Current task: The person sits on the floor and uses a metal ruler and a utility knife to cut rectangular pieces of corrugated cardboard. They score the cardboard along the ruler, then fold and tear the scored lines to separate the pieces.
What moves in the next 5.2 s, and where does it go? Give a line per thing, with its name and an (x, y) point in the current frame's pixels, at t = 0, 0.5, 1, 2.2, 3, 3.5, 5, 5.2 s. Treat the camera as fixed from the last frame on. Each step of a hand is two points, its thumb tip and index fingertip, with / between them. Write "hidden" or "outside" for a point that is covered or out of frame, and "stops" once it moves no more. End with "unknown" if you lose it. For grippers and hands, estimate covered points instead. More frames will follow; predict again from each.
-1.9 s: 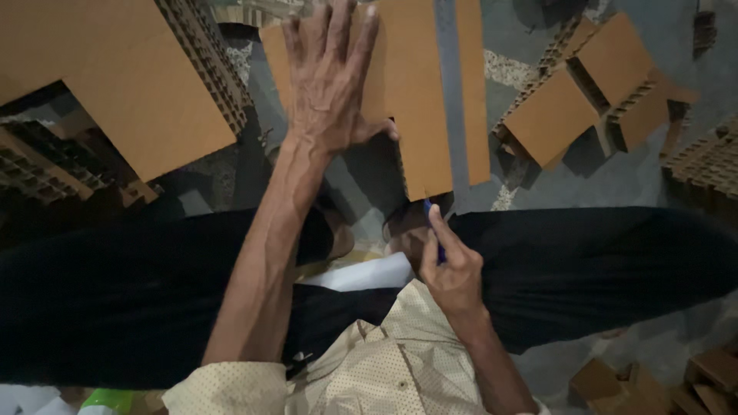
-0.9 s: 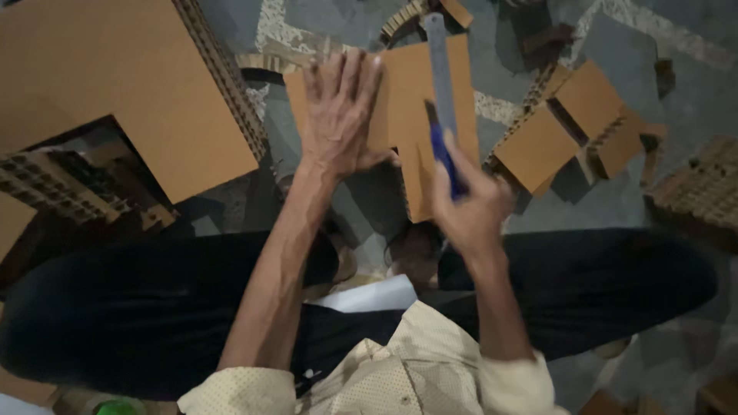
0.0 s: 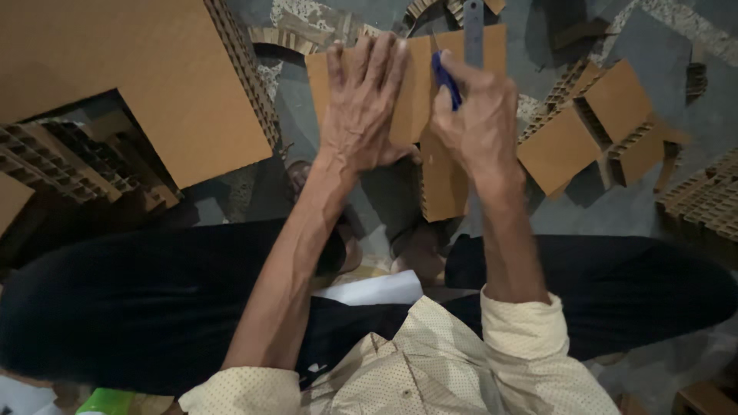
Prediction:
blue utility knife: (444, 76) (454, 175) (459, 266) (422, 78) (503, 229) (513, 256) (459, 77) (459, 70)
metal ruler: (474, 48) (474, 48) (474, 48) (474, 48) (484, 116) (512, 133) (493, 57) (495, 46)
L-shaped honeycomb cardboard piece: (415, 101) (417, 103) (421, 94) (411, 101) (426, 95) (444, 96) (419, 100) (416, 101)
left hand: (409, 149)/(399, 43) (409, 150)/(398, 42) (412, 141)/(398, 30) (384, 149)/(384, 38) (399, 152)/(392, 36) (450, 183)/(352, 95) (416, 243)/(423, 132) (419, 240)/(426, 129)
right hand: (445, 89)/(449, 50) (456, 185)/(454, 153) (461, 268)/(459, 239) (423, 88)/(428, 53) (480, 225)/(504, 221) (486, 241)/(491, 224) (459, 84)/(466, 60) (453, 79)/(469, 57)

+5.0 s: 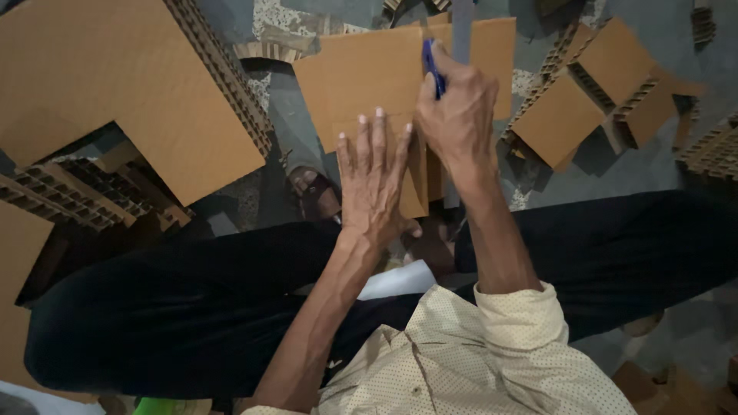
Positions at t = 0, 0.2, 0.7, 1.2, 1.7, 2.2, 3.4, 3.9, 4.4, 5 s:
blue utility knife: (432, 66) (432, 59) (434, 150) (476, 138) (462, 154) (459, 153) (457, 153) stops
metal ruler: (462, 40) (463, 30) (459, 97) (457, 88) (436, 100) (432, 100) (428, 101) stops
left hand: (416, 235)/(406, 125) (418, 231)/(408, 122) (410, 215)/(410, 118) (422, 127)/(395, 29) (429, 141)/(396, 31) (423, 141)/(393, 29) (420, 144)/(422, 49) stops
right hand: (432, 73)/(437, 48) (426, 69)/(440, 44) (436, 165)/(438, 138) (457, 143)/(481, 129) (441, 156)/(453, 142) (438, 157)/(449, 145) stops

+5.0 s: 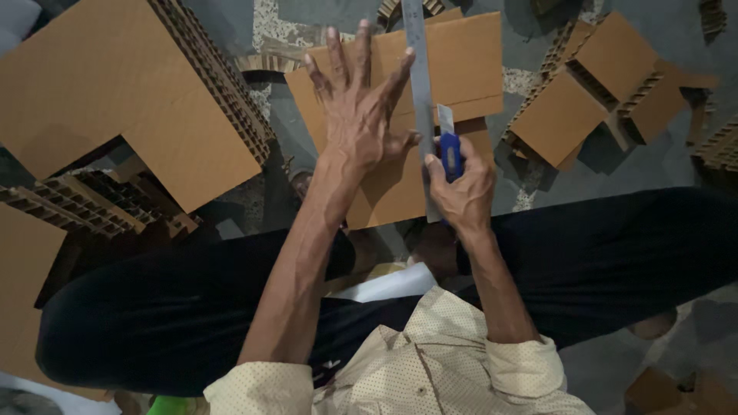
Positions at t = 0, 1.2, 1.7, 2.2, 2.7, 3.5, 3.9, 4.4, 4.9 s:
blue utility knife: (450, 152) (447, 99) (437, 63) (458, 174) (490, 159) (444, 62) (443, 55) (454, 96) (449, 144)
metal ruler: (422, 101) (419, 97) (421, 100) (422, 107) (450, 89) (483, 37) (485, 20) (493, 43) (488, 67)
left hand: (415, 145)/(410, 52) (413, 125)/(413, 43) (410, 121)/(418, 45) (415, 129)/(415, 44) (421, 197)/(412, 99) (421, 226)/(411, 118) (425, 225)/(412, 117) stops
right hand: (430, 156)/(440, 144) (446, 110)/(458, 76) (437, 71)/(438, 40) (458, 185)/(458, 156) (471, 158)/(478, 142) (443, 66)/(449, 34) (443, 61)/(446, 34) (455, 103)/(460, 75) (450, 152)/(451, 121)

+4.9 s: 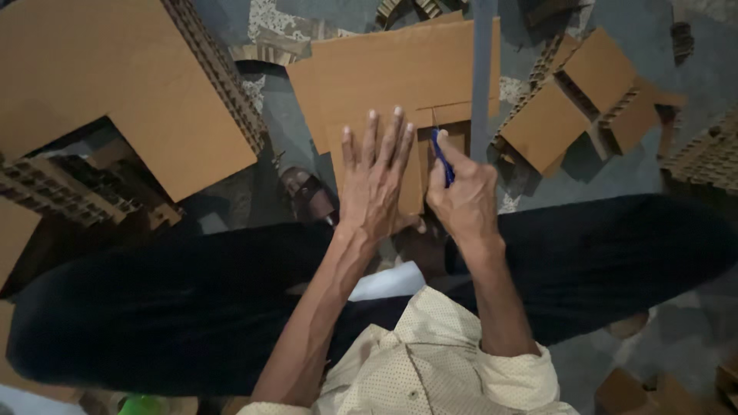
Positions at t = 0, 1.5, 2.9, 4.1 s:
blue utility knife: (442, 153) (425, 78) (496, 166) (437, 99)
metal ruler: (481, 81) (486, 63) (491, 70) (405, 97)
L-shaped honeycomb cardboard piece: (390, 100) (390, 105) (401, 115) (338, 234)
left hand: (417, 228)/(408, 123) (419, 237)/(408, 130) (422, 119)/(380, 34) (282, 223)/(275, 198)
right hand: (443, 161)/(444, 131) (426, 82)/(430, 50) (471, 156)/(494, 133) (436, 109)/(456, 57)

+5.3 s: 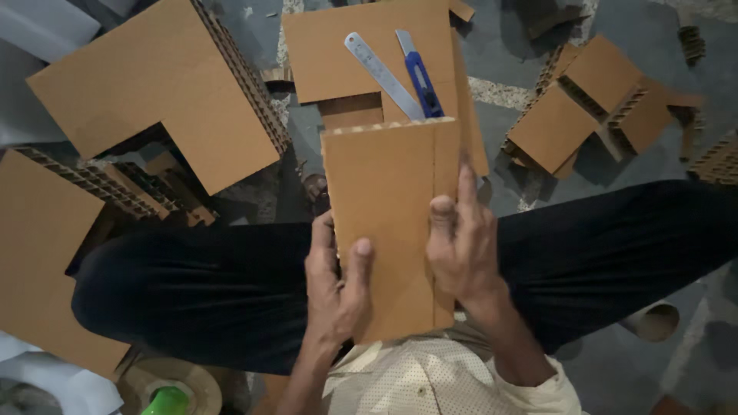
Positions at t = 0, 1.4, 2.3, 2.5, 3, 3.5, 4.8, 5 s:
L-shaped honeycomb cardboard piece: (390, 225) (468, 255) (450, 287) (457, 271) (442, 305) (450, 278) (427, 296) (428, 288)
left hand: (366, 239)/(357, 213) (427, 336)/(423, 314) (437, 341)/(438, 307) (429, 348)/(438, 294) (416, 357)/(421, 319) (419, 347)/(421, 308) (409, 349)/(410, 309) (413, 349)/(413, 309)
right hand: (438, 196)/(457, 145) (416, 303)/(414, 266) (450, 306)/(440, 270) (455, 272)/(452, 262) (462, 315)/(451, 277) (545, 293)/(527, 242) (463, 290)/(467, 260) (463, 266)/(465, 257)

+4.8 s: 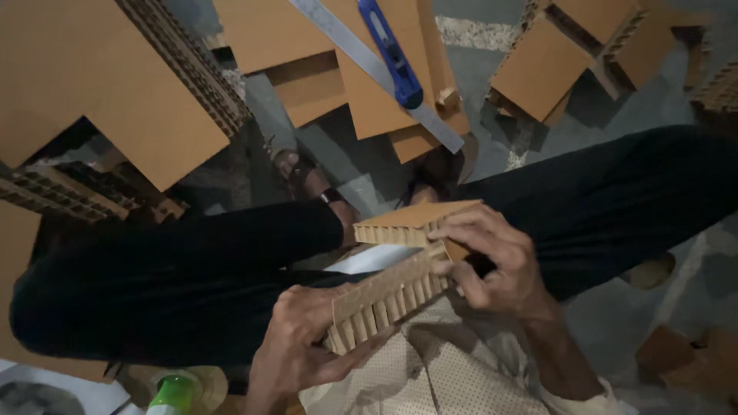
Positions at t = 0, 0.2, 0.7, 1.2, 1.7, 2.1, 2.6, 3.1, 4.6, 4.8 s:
L-shaped honeycomb cardboard piece: (401, 271) (402, 262) (396, 266) (411, 259) (384, 264) (420, 235) (418, 221) (418, 225) (388, 233) (391, 238)
narrow cardboard strip: hidden hidden (451, 230) (536, 179) (524, 53) hidden hidden hidden hidden hidden
short cardboard strip: hidden hidden hidden hidden hidden hidden hidden hidden (427, 228) (449, 202)
left hand: (384, 330)/(382, 288) (390, 328)/(386, 287) (378, 327)/(368, 286) (374, 338)/(360, 297) (372, 328)/(372, 273) (376, 267)/(295, 188) (390, 286)/(378, 247) (413, 296)/(411, 256) (418, 297)/(419, 258) (428, 297)/(432, 256)
right hand: (441, 260)/(443, 227) (441, 233)/(442, 223) (467, 244)/(456, 207) (523, 184)/(509, 183) (476, 185)/(506, 133) (454, 254)/(464, 207) (460, 231)/(459, 183) (456, 202)/(444, 165) (420, 232)/(421, 222) (439, 208)/(444, 202)

